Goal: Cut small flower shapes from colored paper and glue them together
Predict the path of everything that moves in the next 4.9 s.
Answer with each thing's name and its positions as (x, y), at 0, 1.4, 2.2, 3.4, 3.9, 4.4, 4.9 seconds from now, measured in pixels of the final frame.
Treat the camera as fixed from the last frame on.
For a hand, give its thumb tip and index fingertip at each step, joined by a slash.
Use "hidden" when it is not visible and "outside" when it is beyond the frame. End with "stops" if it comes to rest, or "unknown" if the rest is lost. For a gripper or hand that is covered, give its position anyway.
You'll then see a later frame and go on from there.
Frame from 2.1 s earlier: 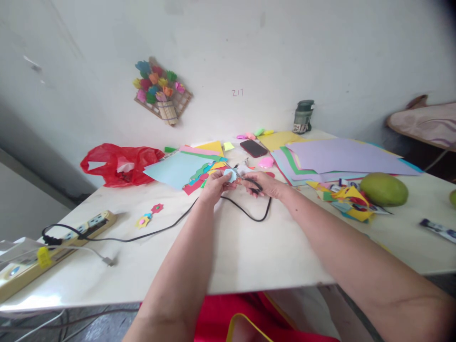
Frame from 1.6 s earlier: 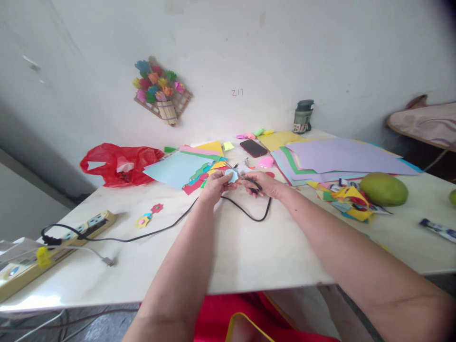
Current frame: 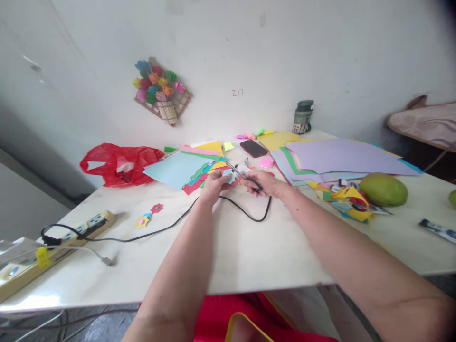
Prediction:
black-handled scissors: (246, 179) (250, 169) (246, 178) stops
right hand: (239, 184)/(245, 185) (243, 178)/(245, 167) (238, 184)/(244, 184) stops

